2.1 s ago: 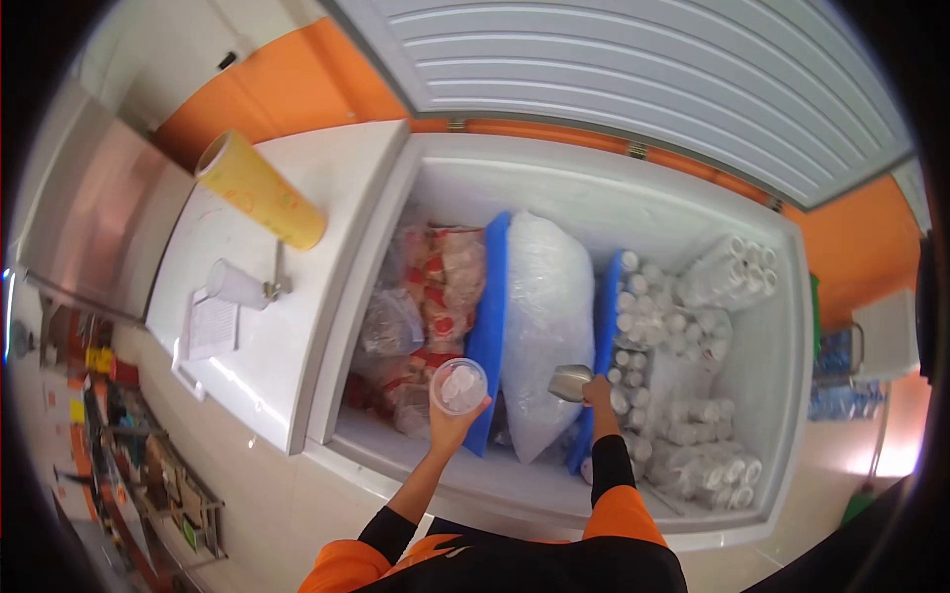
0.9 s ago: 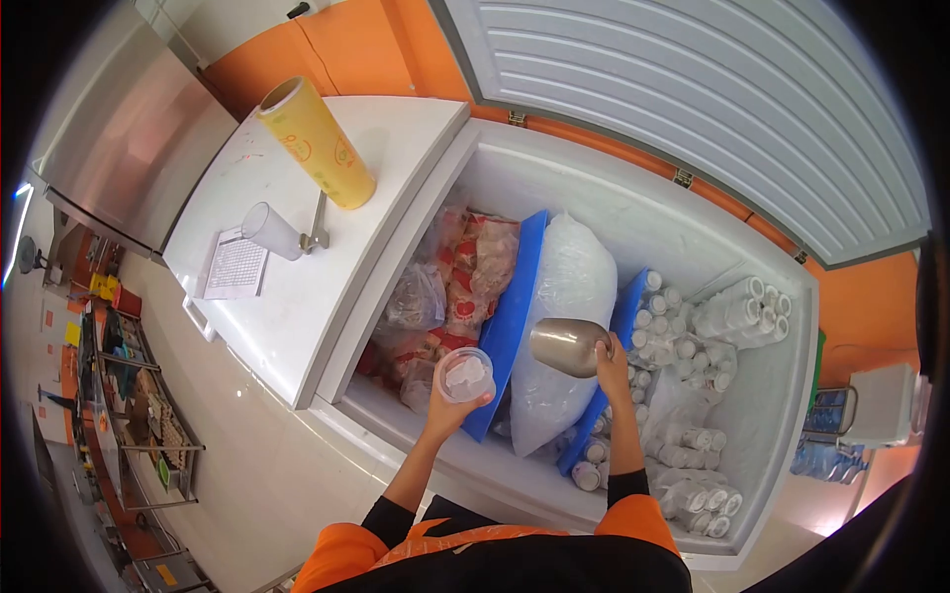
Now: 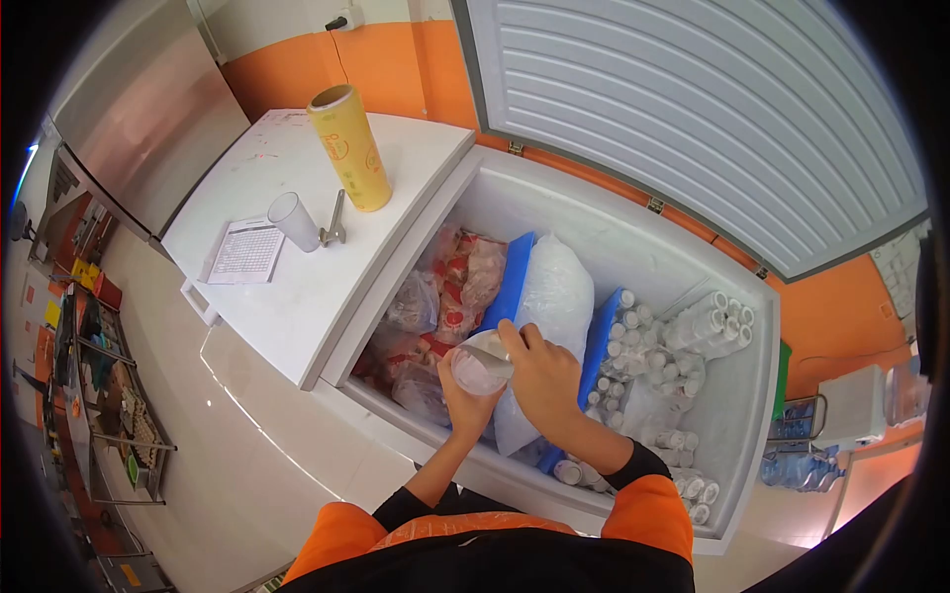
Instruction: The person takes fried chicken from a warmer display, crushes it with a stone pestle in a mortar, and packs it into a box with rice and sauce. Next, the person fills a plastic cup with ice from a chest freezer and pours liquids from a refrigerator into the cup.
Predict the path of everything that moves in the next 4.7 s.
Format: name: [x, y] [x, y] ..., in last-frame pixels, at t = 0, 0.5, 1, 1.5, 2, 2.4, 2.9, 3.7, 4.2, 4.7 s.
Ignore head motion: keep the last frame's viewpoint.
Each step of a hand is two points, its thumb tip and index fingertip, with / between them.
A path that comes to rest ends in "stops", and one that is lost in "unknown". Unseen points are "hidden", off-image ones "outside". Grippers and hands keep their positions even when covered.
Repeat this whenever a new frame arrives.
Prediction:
clear plastic cup with ice: [478, 369] [467, 377] [426, 400] [389, 448] [324, 442] [303, 484] [296, 519] [201, 488] outside [762, 568]
metal ice scoop: [491, 351] [472, 365] [573, 356] [522, 376] [522, 376] [522, 376] [522, 376] hidden hidden hidden
white chest freezer lid: [698, 119] [698, 119] [698, 119] [698, 119] [698, 119] outside [646, 25] [584, 439] [675, 499] [787, 541]
left hand: [507, 376]/[459, 347] [498, 384]/[448, 353] [459, 414]/[413, 378] [420, 455]/[370, 431] [359, 450]/[302, 425] [330, 477]/[276, 479] [323, 506]/[270, 517] [217, 479]/[184, 480] [446, 483]/[397, 443] [757, 578]/[778, 547]
right hand: [520, 355]/[506, 325] [510, 363]/[495, 335] [592, 356]/[601, 344] [570, 370]/[591, 371] [763, 129]/[757, 134] unknown

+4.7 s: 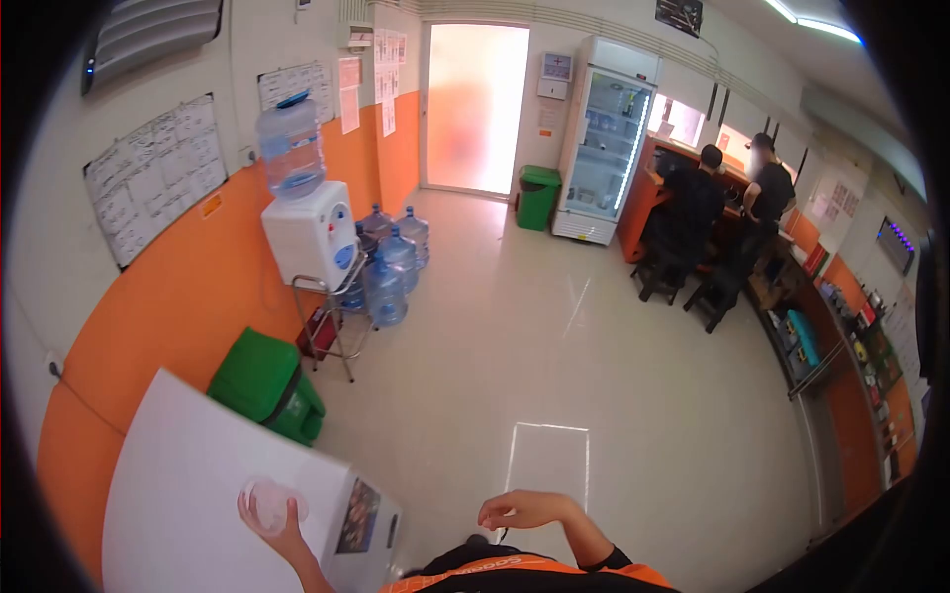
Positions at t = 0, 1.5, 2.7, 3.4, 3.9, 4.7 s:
clear plastic cup with ice: [273, 506] [502, 169] [543, 138] [573, 137] [588, 141] hidden
glass refrigerator door: [606, 148] [606, 148] [616, 123] [649, 135] [651, 134] [657, 127]
left hand: [291, 504]/[243, 493] [512, 172]/[496, 166] [549, 141]/[542, 136] [570, 136]/[577, 138] [587, 143]/[590, 141] [592, 156]/[587, 155]
right hand: [488, 529]/[484, 526] [579, 118]/[571, 121] [585, 129]/[584, 132] [604, 129]/[611, 133] [616, 120]/[621, 120] [612, 149]/[613, 151]

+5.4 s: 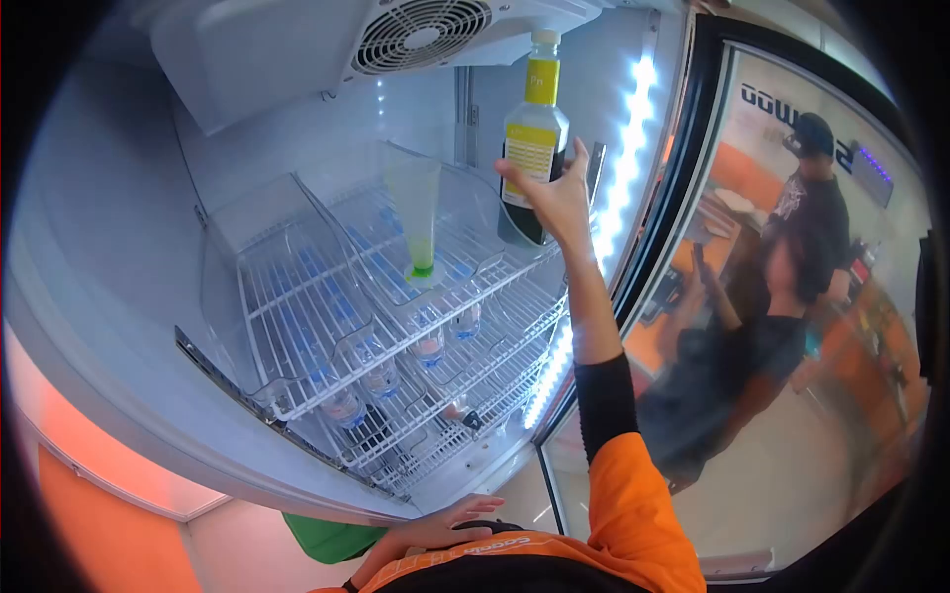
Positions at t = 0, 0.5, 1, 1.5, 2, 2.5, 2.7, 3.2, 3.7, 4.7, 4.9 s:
green syrup bottle with yellow label: [531, 156] [642, 139] [577, 488] [587, 432] [597, 397] [565, 383] [557, 383] [552, 380] [576, 243] [588, 173] [587, 172]
white bottle cap: [546, 39] [718, 11] [669, 458] [624, 364] [584, 293] [479, 285] [478, 308] [397, 230] [251, 502] [285, 496] [281, 518]
left hand: [490, 524]/[496, 499] [473, 515]/[490, 486] [647, 425]/[703, 376] [633, 357]/[642, 296] [603, 301]/[605, 233] [550, 284]/[494, 224] [485, 314]/[518, 219] [449, 242]/[409, 186] [315, 452]/[277, 393] [379, 432]/[345, 396] [382, 444]/[348, 412]
right hand: [500, 173]/[573, 149] [579, 166]/[628, 125] [606, 533]/[529, 482] [545, 463]/[582, 401] [554, 432]/[609, 358] [530, 417]/[588, 351] [525, 417]/[580, 350] [524, 410]/[582, 342] [574, 277]/[607, 199] [602, 205]/[602, 134] [601, 202]/[598, 124]

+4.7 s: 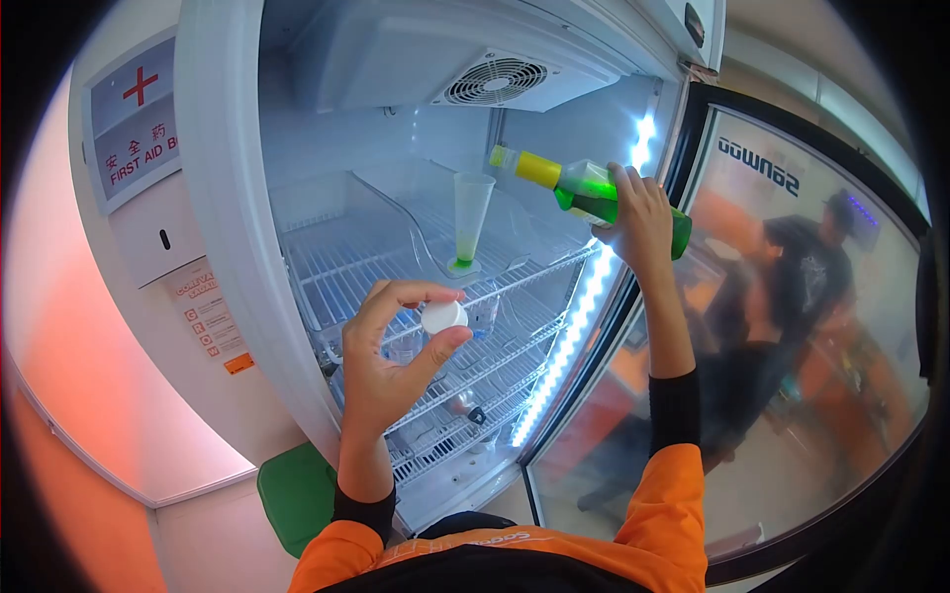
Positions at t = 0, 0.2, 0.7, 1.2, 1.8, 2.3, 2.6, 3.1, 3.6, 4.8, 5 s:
green syrup bottle with yellow label: [601, 194] [601, 194] [596, 189] [596, 188] [593, 192] [592, 192] [588, 191] [588, 230] [570, 375] [565, 454] [549, 459]
white bottle cap: [444, 317] [447, 324] hidden hidden [448, 324] [450, 325] [447, 318] [453, 264] [533, 284] [564, 360] [552, 362]
right hand: [607, 222]/[611, 170] [606, 220]/[610, 162] [604, 218]/[605, 159] [604, 216]/[605, 159] [601, 221]/[601, 162] [601, 219]/[598, 163] [589, 222]/[602, 167] [561, 252]/[603, 216] [540, 421]/[567, 359] [539, 492]/[564, 437] [524, 501]/[545, 443]

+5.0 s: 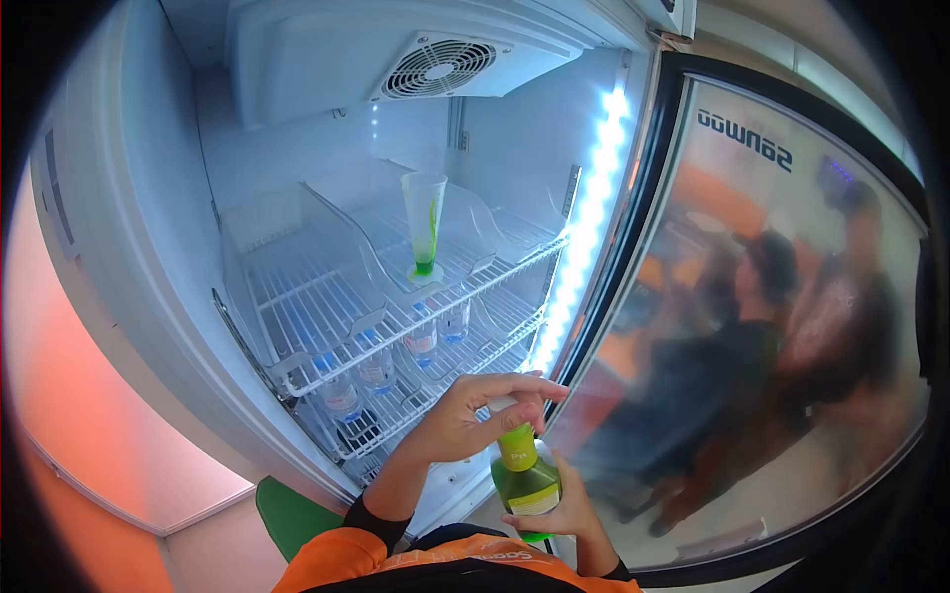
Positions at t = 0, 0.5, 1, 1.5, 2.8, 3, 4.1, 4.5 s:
green syrup bottle with yellow label: [527, 480] [527, 484] [535, 488] [601, 361] [529, 179] stops
white bottle cap: [506, 403] [519, 400] [539, 396] [695, 254] [551, 81] stops
conical plastic measuring cup: [423, 224] [423, 224] [423, 224] [423, 224] [423, 224] [423, 220] [550, 446] [505, 459]
left hand: [531, 412]/[557, 400] [524, 404]/[561, 401] [533, 404]/[550, 379] [494, 414]/[468, 299] [417, 477]/[378, 460] [440, 508]/[435, 497] [439, 467]/[411, 456] [470, 506]/[446, 479]
right hand: [507, 520]/[526, 458] [508, 521]/[523, 452] [530, 533]/[519, 465] [568, 415]/[596, 334] [432, 238]/[489, 181] [400, 254]/[436, 209] [544, 459]/[555, 428] [523, 463]/[517, 445]

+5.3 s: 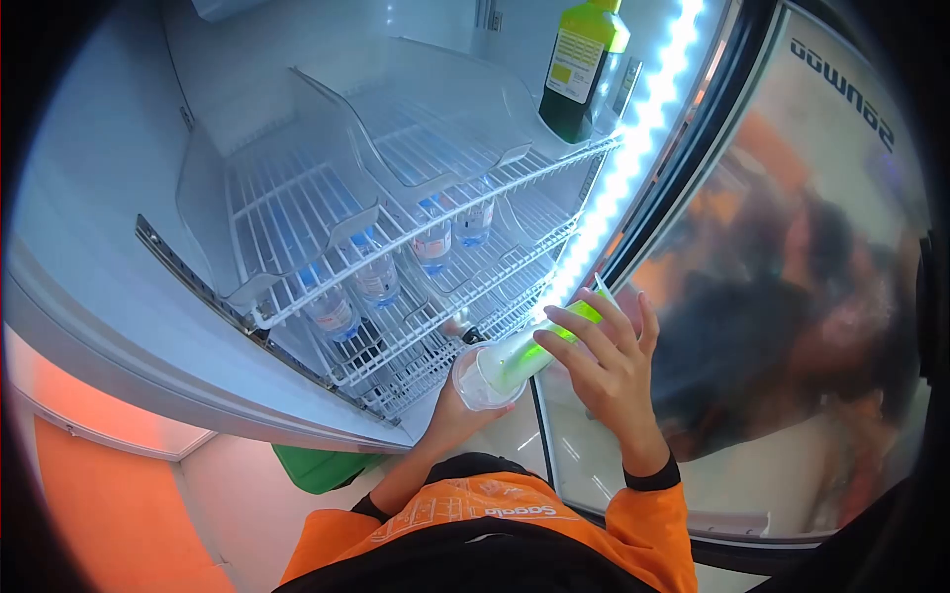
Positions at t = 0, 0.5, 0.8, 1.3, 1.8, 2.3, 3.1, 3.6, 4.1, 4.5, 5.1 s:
clear plastic cup with ice: [484, 380] [481, 382] [467, 368] [430, 365] [445, 404] [469, 456] [463, 462] [470, 455] [514, 518] outside outside
conical plastic measuring cup: [537, 344] [548, 345] [526, 349] [602, 203] [436, 101] stops
clear plastic measuring jug: hidden hidden hidden hidden hidden hidden [500, 364] [551, 440] [570, 570] outside outside
left hand: [511, 408]/[489, 352] [509, 413]/[487, 356] [497, 400]/[461, 343] [471, 398]/[423, 337] [478, 436]/[435, 381] [481, 487]/[470, 434] [481, 480]/[460, 446] [482, 479]/[466, 435] [508, 546]/[528, 497] outside/[574, 580] outside
right hand: [561, 349]/[543, 335] [567, 349]/[555, 336] [535, 365]/[547, 335] [572, 238]/[599, 195] [423, 124]/[458, 96] [525, 392]/[519, 406] [513, 376]/[511, 381] [587, 448]/[591, 453] [598, 584]/[618, 592] outside outside

